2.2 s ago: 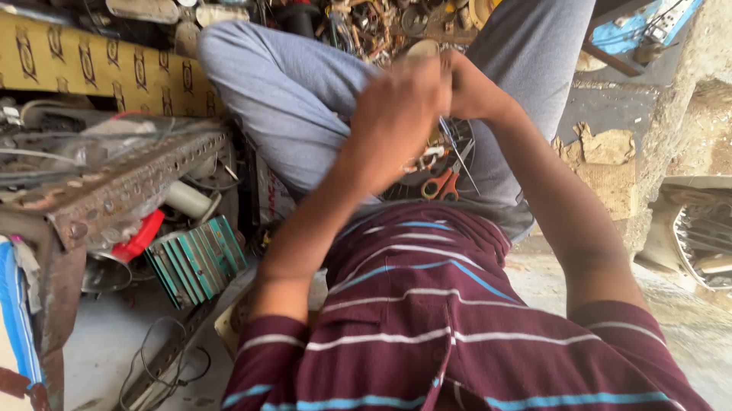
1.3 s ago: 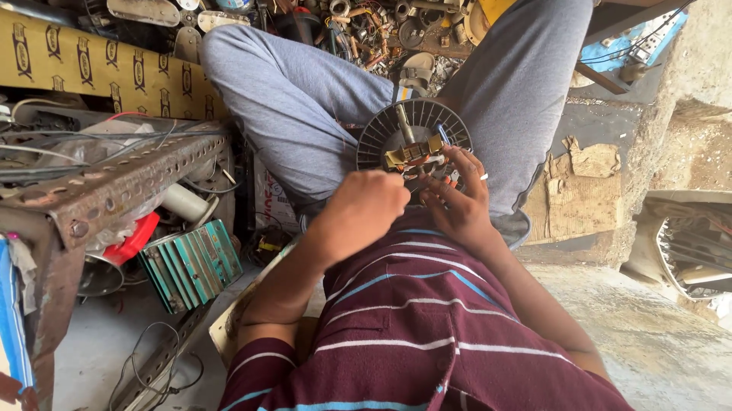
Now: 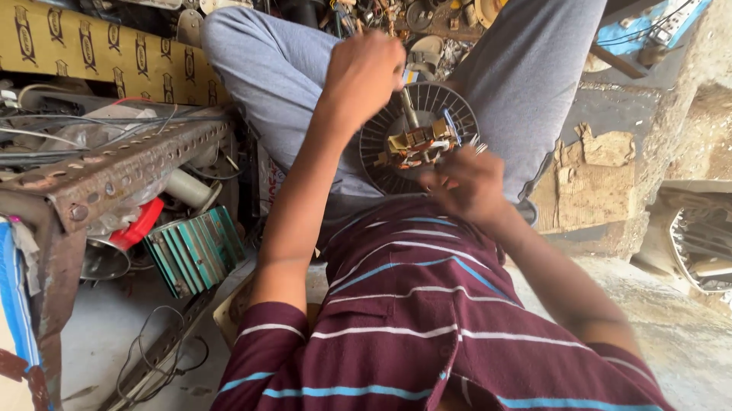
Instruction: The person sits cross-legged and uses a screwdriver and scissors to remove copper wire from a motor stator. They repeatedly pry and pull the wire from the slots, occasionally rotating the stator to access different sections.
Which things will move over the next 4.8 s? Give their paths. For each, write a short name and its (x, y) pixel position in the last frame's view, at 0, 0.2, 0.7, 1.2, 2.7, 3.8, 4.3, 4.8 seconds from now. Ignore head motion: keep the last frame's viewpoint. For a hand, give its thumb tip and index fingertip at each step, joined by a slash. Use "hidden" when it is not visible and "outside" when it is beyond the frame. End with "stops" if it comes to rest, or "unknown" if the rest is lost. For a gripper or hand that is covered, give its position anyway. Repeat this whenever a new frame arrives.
thin copper wire: (405, 86) (405, 96) (407, 123) (372, 122) (410, 97) (373, 158) (430, 60) (410, 96)
left hand: (402, 79)/(394, 78) (433, 47)/(427, 49) (396, 121)/(387, 129) (428, 174)/(420, 179) (428, 139)/(424, 134) (422, 217)/(412, 217) (430, 37)/(420, 31) (411, 200)/(399, 195)
right hand: (429, 171)/(438, 164) (416, 104)/(416, 84) (432, 186)/(428, 167) (432, 122)/(428, 116) (428, 100)/(424, 92) (451, 149)/(443, 145) (436, 110)/(446, 98) (438, 176)/(427, 162)

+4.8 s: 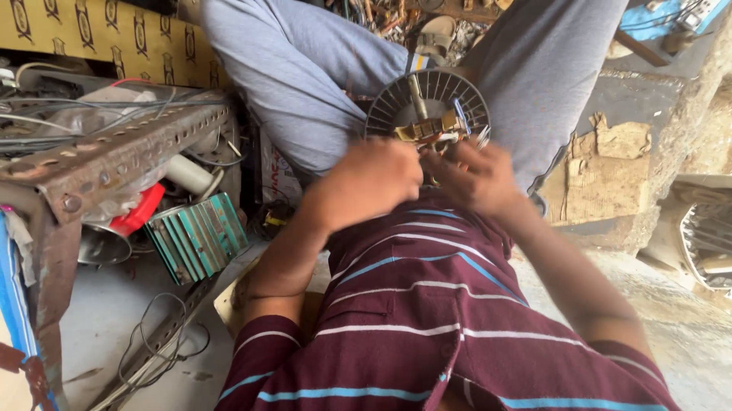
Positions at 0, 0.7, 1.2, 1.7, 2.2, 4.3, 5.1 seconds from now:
thin copper wire: (411, 83) (382, 135) (440, 83) hidden hidden (382, 147) (378, 112)
left hand: (411, 192)/(399, 187) (430, 186)/(418, 192) (439, 42)/(436, 44) (417, 193)/(414, 191) (453, 96)/(452, 94) (419, 202)/(410, 205) (453, 181)/(442, 182)
right hand: (440, 168)/(428, 153) (461, 100)/(466, 102) (431, 98)/(438, 67) (438, 173)/(426, 154) (439, 90)/(444, 76) (458, 123)/(454, 119) (449, 101)/(444, 91)

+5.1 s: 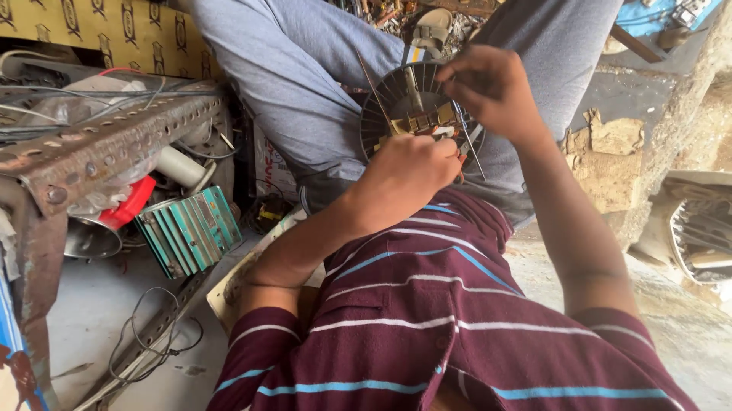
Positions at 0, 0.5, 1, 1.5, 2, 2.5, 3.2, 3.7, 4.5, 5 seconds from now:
thin copper wire: (379, 100) (372, 112) (365, 113) (412, 138) (406, 79) (413, 75) (428, 71) (404, 101) (392, 134) (421, 85)
left hand: (453, 171)/(441, 172) (446, 169)/(444, 166) (435, 166)/(438, 156) (400, 139)/(385, 140) (402, 63)/(393, 56) (413, 62)/(401, 57) (435, 69)/(418, 80) (450, 191)/(445, 193) (431, 213)/(422, 205) (430, 69)/(417, 61)
right hand: (450, 92)/(445, 81) (476, 125)/(456, 99) (446, 104)/(447, 99) (437, 169)/(431, 145) (425, 165)/(424, 149) (423, 143)/(423, 134) (431, 98)/(426, 90) (470, 144)/(480, 123) (468, 133)/(463, 120) (442, 146)/(461, 140)

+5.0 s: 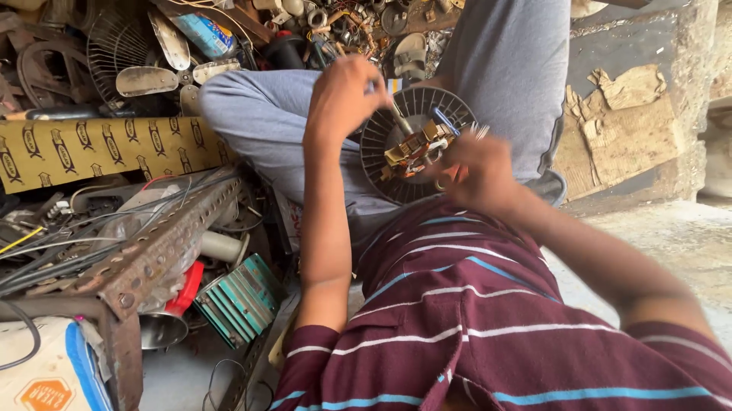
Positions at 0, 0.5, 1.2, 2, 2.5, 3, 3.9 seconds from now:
thin copper wire: (391, 108) (357, 138) (348, 140) (389, 124) (398, 101) (392, 145) (393, 97)
left hand: (394, 92)/(381, 89) (429, 188)/(428, 189) (437, 190)/(437, 169) (385, 122)/(376, 120) (411, 133)/(409, 137) (388, 145)/(378, 145) (387, 83)/(375, 79)
right hand: (427, 157)/(441, 147) (430, 111)/(425, 104) (441, 117)/(442, 114) (425, 187)/(418, 162) (407, 108)/(398, 101) (423, 184)/(415, 154) (420, 173)/(421, 161)

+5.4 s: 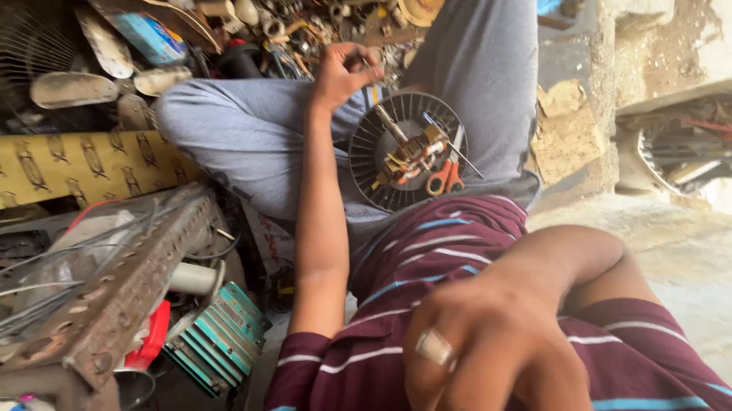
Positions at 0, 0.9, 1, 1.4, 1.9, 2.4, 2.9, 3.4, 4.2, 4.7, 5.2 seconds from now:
thin copper wire: (383, 82) (389, 84) (392, 85) (391, 83) (393, 82) (390, 83) (389, 82) (388, 83) (390, 81) (387, 78) (371, 62)
left hand: (383, 71)/(376, 65) (391, 76)/(384, 74) (392, 78)/(384, 76) (392, 78)/(384, 77) (392, 76)/(384, 74) (391, 75)/(381, 75) (389, 75)/(380, 75) (388, 75)/(380, 74) (389, 73)/(381, 74) (391, 70)/(381, 70) (372, 56)/(374, 66)
right hand: outside/(500, 397) (499, 135)/(502, 134) (501, 133)/(503, 133) (502, 130)/(505, 130) (503, 129)/(505, 128) (504, 129)/(505, 127) (502, 129)/(504, 128) (502, 129)/(505, 128) (503, 127)/(505, 128) (500, 134)/(514, 112) (501, 134)/(499, 119)

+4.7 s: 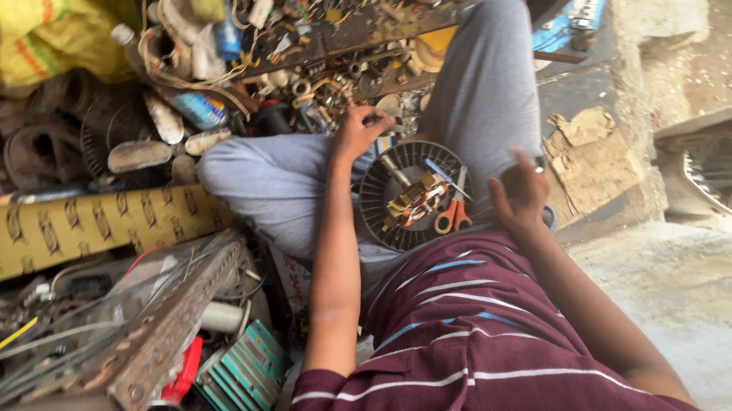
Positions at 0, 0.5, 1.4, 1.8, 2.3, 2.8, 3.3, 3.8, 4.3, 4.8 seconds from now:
thin copper wire: (392, 126) (376, 113) (346, 96) (352, 100) (368, 116) (375, 136) (383, 158) (378, 151) (383, 153) (399, 168)
left hand: (395, 119)/(387, 119) (377, 108)/(380, 116) (340, 115)/(347, 88) (337, 113)/(348, 95) (369, 118)/(368, 106) (376, 109)/(374, 104) (331, 77)/(323, 73) (338, 76)/(330, 80) (381, 160)/(373, 157) (420, 191)/(412, 178)
right hand: (495, 177)/(508, 156) (496, 177)/(493, 164) (496, 175)/(495, 160) (495, 181)/(491, 172) (494, 181)/(490, 170) (456, 126)/(465, 132) (371, 157)/(377, 146) (373, 144)/(371, 140) (391, 150)/(391, 145) (397, 146)/(392, 141)

